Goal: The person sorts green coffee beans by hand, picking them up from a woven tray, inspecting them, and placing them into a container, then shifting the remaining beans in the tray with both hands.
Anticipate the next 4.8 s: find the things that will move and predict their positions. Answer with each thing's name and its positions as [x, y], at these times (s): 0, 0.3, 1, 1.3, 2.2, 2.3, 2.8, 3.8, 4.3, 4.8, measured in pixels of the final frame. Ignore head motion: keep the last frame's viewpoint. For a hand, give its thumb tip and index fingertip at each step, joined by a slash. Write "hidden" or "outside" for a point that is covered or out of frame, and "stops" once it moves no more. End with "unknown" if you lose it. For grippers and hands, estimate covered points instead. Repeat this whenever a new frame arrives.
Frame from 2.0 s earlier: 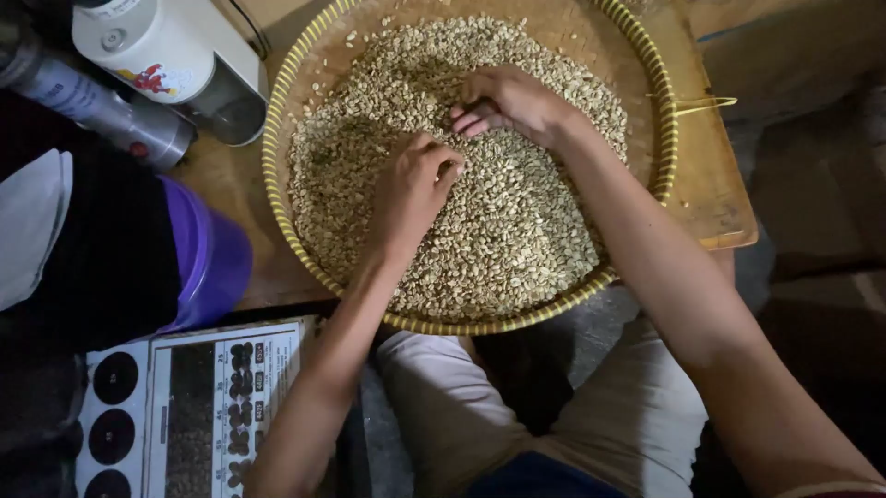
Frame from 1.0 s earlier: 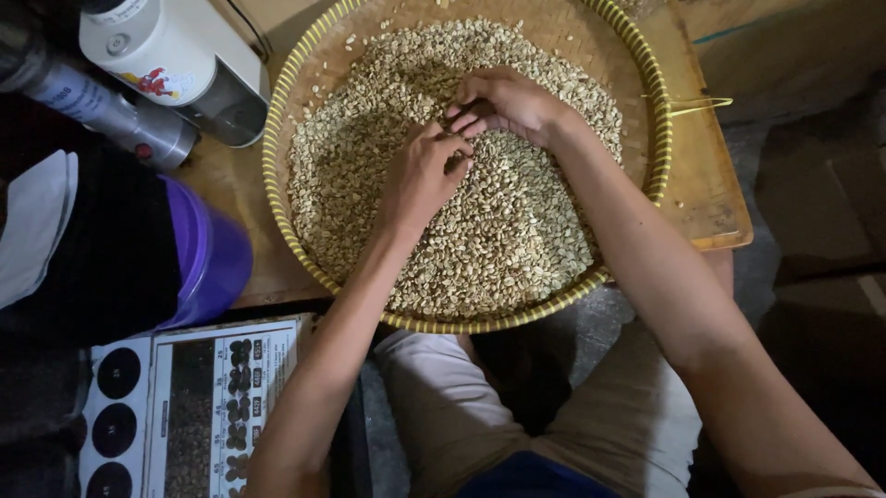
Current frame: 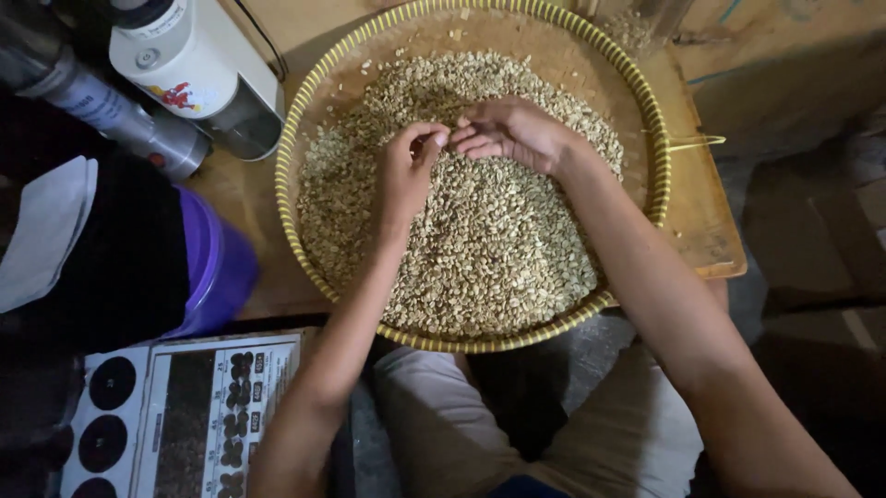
small handful of coffee beans: [486, 133] [479, 136] [470, 141] [492, 113] [500, 115] [500, 112] [496, 115] [496, 119] [496, 122] [517, 108]
left hand: [442, 139]/[443, 130] [438, 139]/[445, 134] [444, 153]/[440, 127] [475, 181]/[463, 158] [465, 178]/[472, 162] [458, 175]/[471, 164] [470, 186]/[470, 177] [472, 178]/[473, 161] [471, 185]/[470, 179] [470, 189]/[470, 183]
right hand: [469, 113]/[454, 124] [463, 119]/[453, 125] [461, 144]/[441, 134] [483, 103]/[469, 92] [489, 101]/[475, 91] [494, 94]/[478, 92] [484, 101]/[469, 93] [485, 108]/[469, 97] [488, 95]/[466, 99] [506, 80]/[486, 87]

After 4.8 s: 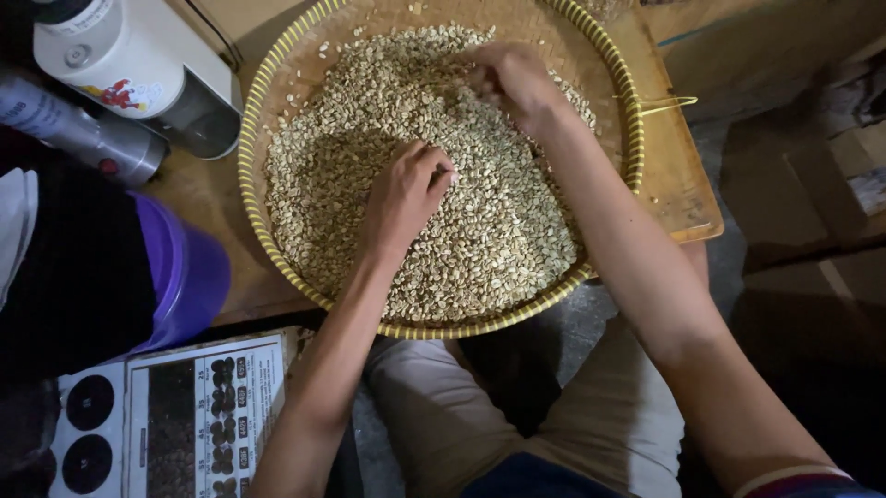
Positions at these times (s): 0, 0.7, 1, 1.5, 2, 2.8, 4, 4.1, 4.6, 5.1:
left hand: [443, 174]/[443, 167] [408, 155]/[403, 130] [408, 162]/[406, 144] [387, 168]/[398, 140] [398, 163]/[406, 136] [421, 149]/[428, 142] [416, 147]/[423, 139] [415, 146]/[417, 134] [409, 154]/[398, 141] [448, 191]/[446, 179]
right hand: [471, 53]/[450, 62] [462, 87]/[457, 79] [435, 107]/[429, 97] [435, 115]/[427, 98] [429, 127]/[420, 125] [433, 143]/[431, 128] [443, 120]/[440, 111] [445, 126]/[440, 111] [461, 94]/[456, 98] [463, 99]/[454, 97]

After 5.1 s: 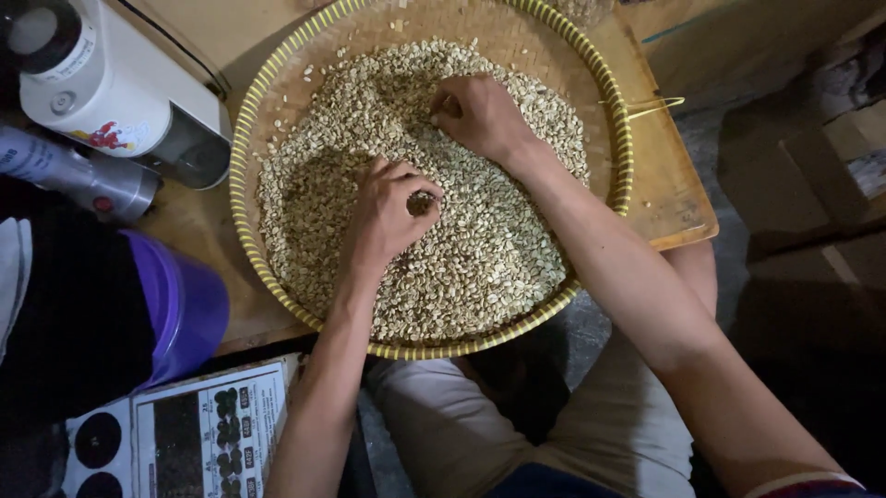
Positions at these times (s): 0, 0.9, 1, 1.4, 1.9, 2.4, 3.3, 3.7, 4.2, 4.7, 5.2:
left hand: [437, 209]/[435, 198] [442, 206]/[439, 193] [441, 207]/[440, 195] [432, 195]/[428, 190] [392, 171]/[382, 161] [425, 191]/[410, 181] [437, 217]/[428, 211] [434, 215]/[428, 205] [434, 206]/[422, 199] [423, 193]/[421, 184] [422, 211]/[423, 194]
right hand: [446, 116]/[437, 115] [442, 120]/[437, 119] [443, 120]/[436, 118] [424, 131]/[421, 123] [397, 168]/[412, 167] [425, 118]/[420, 139] [422, 117]/[426, 133] [420, 119]/[418, 134] [423, 110]/[426, 141] stops

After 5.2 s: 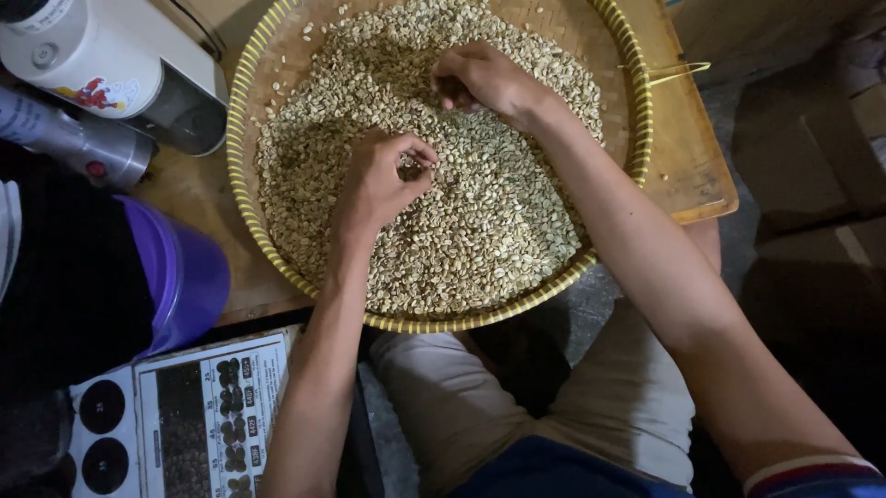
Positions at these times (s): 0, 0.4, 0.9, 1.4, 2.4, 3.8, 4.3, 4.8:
small handful of coffee beans: [457, 93] [453, 93] [468, 68] [495, 29] hidden hidden hidden hidden
left hand: [429, 178]/[431, 160] [416, 149]/[413, 136] [434, 159]/[431, 143] [434, 152]/[427, 133] [438, 155]/[431, 133] [376, 121]/[348, 112] [518, 124]/[487, 71] [435, 90]/[425, 54]
right hand: [436, 65]/[438, 95] [430, 73]/[423, 95] [453, 38]/[436, 54] outside [558, 120]/[542, 133] [428, 62]/[434, 57] outside/[502, 16] [487, 31]/[492, 40]

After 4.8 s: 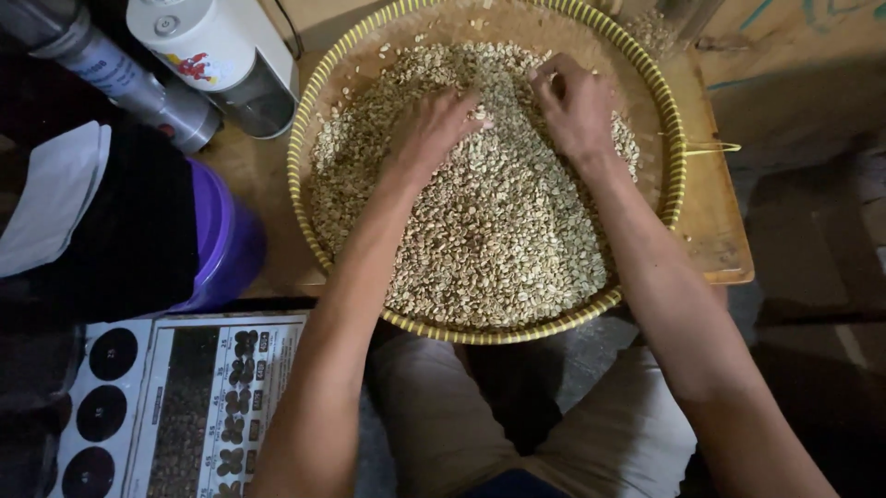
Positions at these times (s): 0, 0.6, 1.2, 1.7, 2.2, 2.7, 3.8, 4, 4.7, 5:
left hand: [479, 117]/[477, 85] [447, 120]/[455, 100] [438, 124]/[440, 99] [432, 144]/[441, 119] [423, 177]/[431, 167] [424, 175]/[433, 165] [420, 160]/[421, 156] [425, 159]/[425, 148] [423, 157]/[405, 151] [423, 179]/[425, 166]
right hand: [535, 75]/[537, 83] [524, 89]/[509, 90] [509, 94]/[496, 96] [500, 103]/[492, 102] [494, 108]/[485, 104] [494, 109]/[485, 104] [465, 118]/[441, 114] [446, 109]/[436, 109] [435, 142]/[421, 140] [450, 111]/[432, 107]

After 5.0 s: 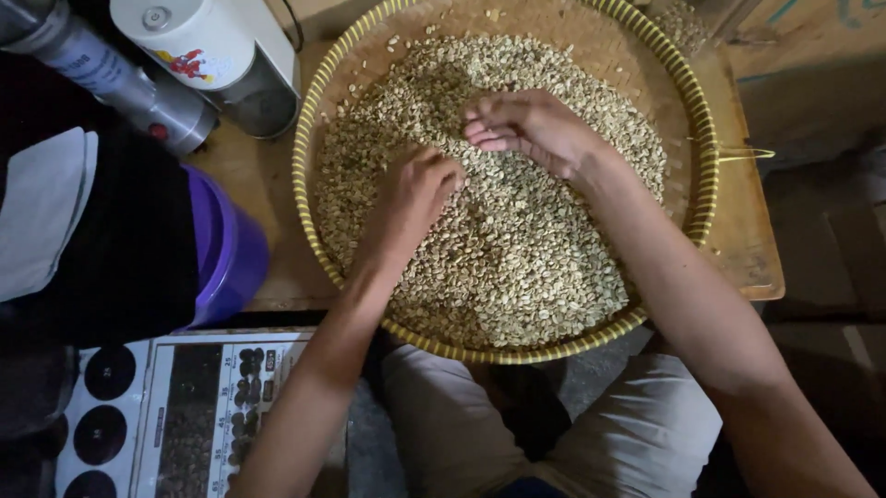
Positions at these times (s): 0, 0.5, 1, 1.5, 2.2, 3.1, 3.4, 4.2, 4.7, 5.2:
left hand: [454, 185]/[457, 172] [455, 184]/[448, 167] [445, 178]/[448, 166] [444, 189]/[452, 196] [435, 182]/[446, 185] [437, 188]/[458, 193] [427, 167]/[442, 166] [467, 206]/[453, 173] [415, 173]/[436, 162] [430, 176]/[440, 169]
right hand: [488, 114]/[467, 109] [483, 135]/[468, 140] [507, 135]/[496, 131] [495, 173]/[481, 173] [482, 178]/[470, 168] [488, 158]/[479, 156] [496, 160]/[482, 164] [498, 123]/[502, 117] [473, 164]/[469, 164] [470, 190]/[458, 177]

